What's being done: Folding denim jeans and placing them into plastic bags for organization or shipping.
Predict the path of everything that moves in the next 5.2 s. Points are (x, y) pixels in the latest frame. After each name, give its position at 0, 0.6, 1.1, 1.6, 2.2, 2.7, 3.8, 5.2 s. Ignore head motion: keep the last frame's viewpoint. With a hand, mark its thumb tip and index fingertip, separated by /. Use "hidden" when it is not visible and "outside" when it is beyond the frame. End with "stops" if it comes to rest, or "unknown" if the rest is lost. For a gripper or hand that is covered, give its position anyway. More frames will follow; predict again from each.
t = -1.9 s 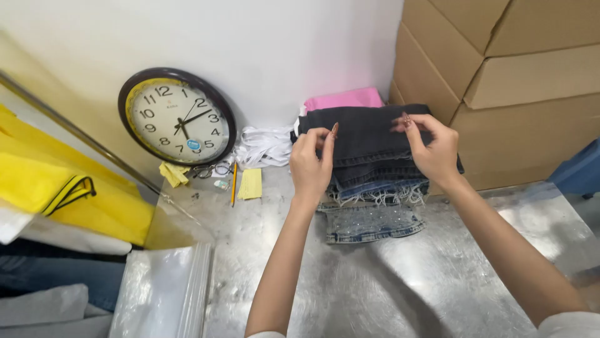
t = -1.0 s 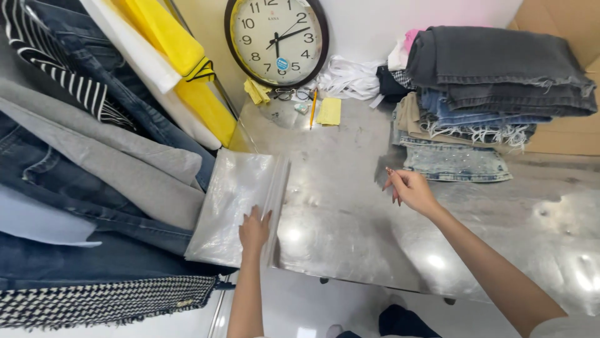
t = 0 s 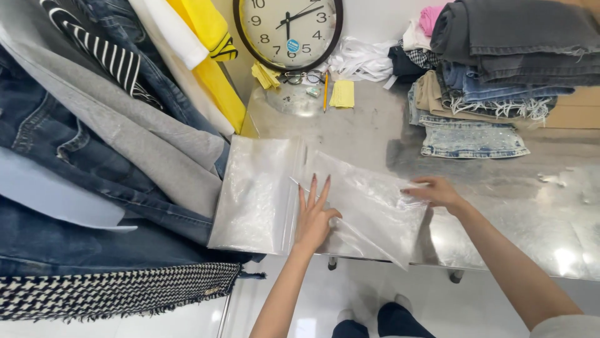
folded black denim jeans: (520, 42) (520, 42) (520, 42) (520, 42) (520, 42) (520, 42) (520, 42) (539, 32)
clear plastic zip bag: (361, 207) (363, 202) (369, 193) (351, 177) (393, 193) (396, 197) (404, 204) (368, 204)
left hand: (330, 215)/(340, 217) (337, 208)/(346, 203) (354, 203)/(347, 200) (327, 176)/(317, 172) (384, 192)/(374, 176) (346, 204)/(339, 187) (369, 192)/(361, 180) (494, 15)/(443, 30)
right hand: (404, 189)/(410, 181) (401, 192)/(404, 186) (416, 191)/(403, 184) (397, 186)/(390, 177) (446, 208)/(444, 204) (493, 230)/(493, 224) (527, 207)/(528, 197) outside

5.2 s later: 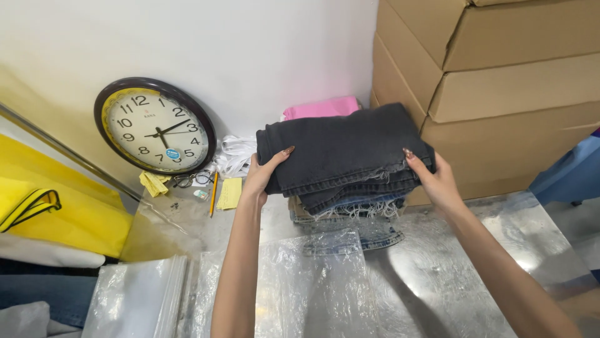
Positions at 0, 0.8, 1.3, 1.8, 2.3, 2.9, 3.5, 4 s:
folded black denim jeans: (345, 153) (329, 231) (427, 276) (507, 265) (474, 300) outside outside (362, 330)
clear plastic zip bag: (286, 286) (286, 286) (286, 286) (268, 294) (261, 300) (259, 305) (287, 293) (293, 274)
left hand: (294, 147)/(273, 150) (288, 311)/(251, 289) outside/(345, 319) (387, 301)/(353, 303) (343, 314)/(341, 308) (329, 328)/(328, 319) outside outside
right hand: (403, 154)/(407, 153) (360, 240)/(362, 222) (466, 297)/(428, 271) (546, 268)/(512, 261) (482, 276)/(470, 280) outside/(403, 319) (372, 333)/(378, 331) (340, 311)/(347, 307)

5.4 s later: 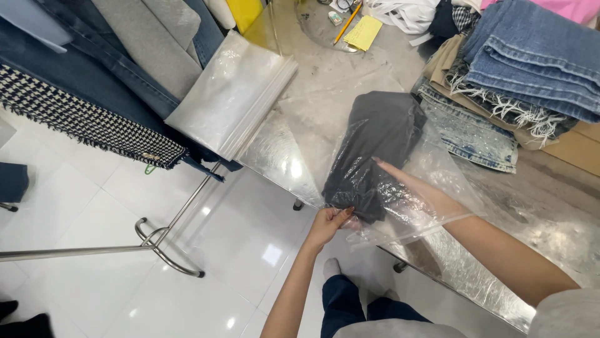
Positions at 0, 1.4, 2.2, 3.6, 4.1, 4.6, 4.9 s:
folded black denim jeans: (373, 153) (342, 113) (327, 122) (329, 126) (330, 127) (329, 122) (323, 130)
clear plastic zip bag: (375, 160) (375, 162) (374, 174) (369, 175) (365, 175) (363, 174) (355, 178)
left hand: (350, 209)/(347, 221) (346, 225)/(351, 237) (327, 186)/(333, 194) (330, 102)/(305, 95) (332, 111)/(309, 94) (326, 159)/(306, 135) (304, 184)/(280, 187)
right hand: (375, 163)/(379, 162) (323, 136)/(314, 126) (299, 152)/(308, 162) (354, 131)/(367, 141) (341, 127)/(355, 130) (423, 178)/(419, 180) (489, 174)/(482, 175)

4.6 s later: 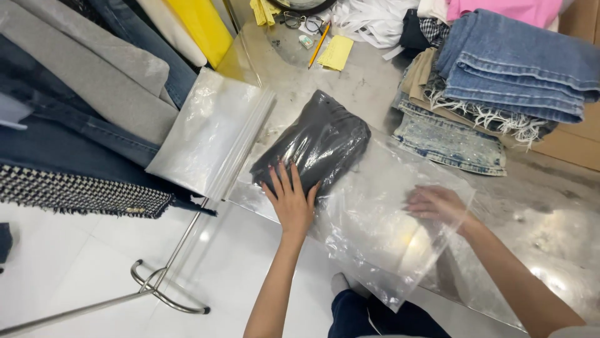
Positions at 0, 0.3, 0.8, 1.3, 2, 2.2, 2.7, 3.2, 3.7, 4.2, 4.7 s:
folded black denim jeans: (314, 146) (309, 154) (311, 157) (329, 174) (335, 173) (341, 179) (333, 175) (331, 176) (332, 176) (322, 139) (339, 155)
clear plastic zip bag: (356, 192) (349, 198) (348, 198) (352, 216) (345, 201) (350, 194) (342, 185) (334, 176) (333, 173) (323, 141) (339, 159)
left hand: (317, 183)/(292, 163) (298, 213)/(274, 217) (304, 218)/(302, 219) (293, 231)/(291, 232) (279, 203)/(283, 203) (275, 186)/(281, 190) (266, 178)/(274, 188) (247, 158)/(256, 163) (243, 151)/(242, 154) (229, 136)/(235, 136) (273, 188)/(270, 188)
right hand: (417, 189)/(413, 190) (481, 175)/(474, 176) (386, 148)/(385, 147) (405, 195)/(404, 199) (403, 148)/(397, 158) (408, 134)/(404, 144) (400, 132)/(392, 132) (404, 115)/(399, 120) (413, 99)/(402, 108) (398, 79)/(388, 85) (413, 136)/(405, 148)

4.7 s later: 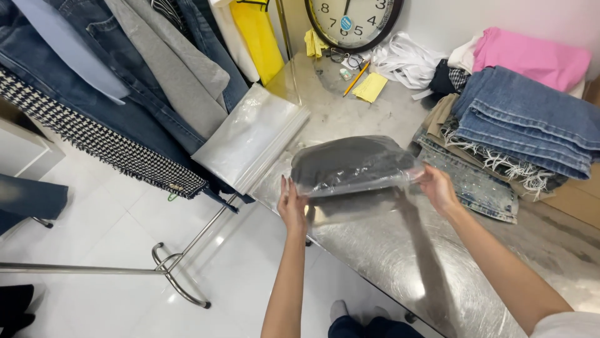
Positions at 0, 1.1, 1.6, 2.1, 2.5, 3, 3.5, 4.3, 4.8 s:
folded black denim jeans: (354, 165) (364, 190) (367, 194) (368, 200) (374, 215) (371, 217) (370, 219) (377, 221) (363, 197)
clear plastic zip bag: (354, 169) (360, 193) (363, 199) (365, 205) (370, 212) (369, 212) (369, 212) (371, 212) (351, 197)
left hand: (292, 183)/(290, 184) (314, 166)/(311, 162) (333, 178)/(333, 178) (337, 184)/(339, 185) (336, 181)/(336, 182) (353, 177)/(348, 175) (351, 175)/(349, 176) (336, 182)/(333, 182) (306, 194)/(302, 198)
right hand: (427, 164)/(417, 173) (345, 158)/(342, 157) (326, 173)/(338, 172) (324, 179)/(342, 181) (327, 196)/(346, 200) (347, 181)/(361, 186) (360, 185)/(375, 190) (309, 204)/(315, 210) (307, 225)/(320, 228)

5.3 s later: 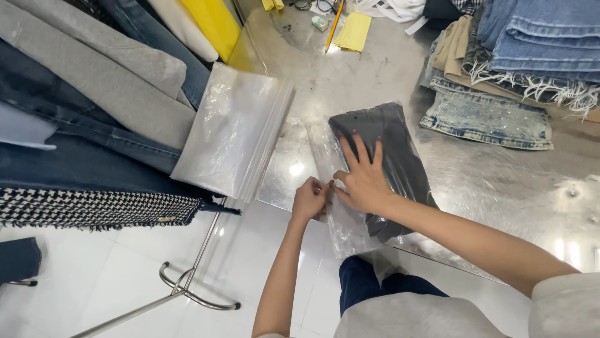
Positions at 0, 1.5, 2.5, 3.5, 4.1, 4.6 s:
folded black denim jeans: (382, 169) (407, 166) (413, 165) (415, 163) (407, 169) (393, 172)
clear plastic zip bag: (370, 177) (390, 172) (402, 171) (405, 169) (399, 173) (389, 178)
left hand: (330, 186)/(324, 189) (343, 185)/(335, 168) (374, 159)/(365, 135) (384, 218)/(386, 194) (365, 187)/(370, 168) (351, 174)/(349, 155)
right hand: (340, 188)/(341, 176) (396, 177)/(384, 148) (406, 174)/(396, 143) (405, 173)/(396, 142) (394, 180)/(384, 153) (369, 188)/(358, 166)

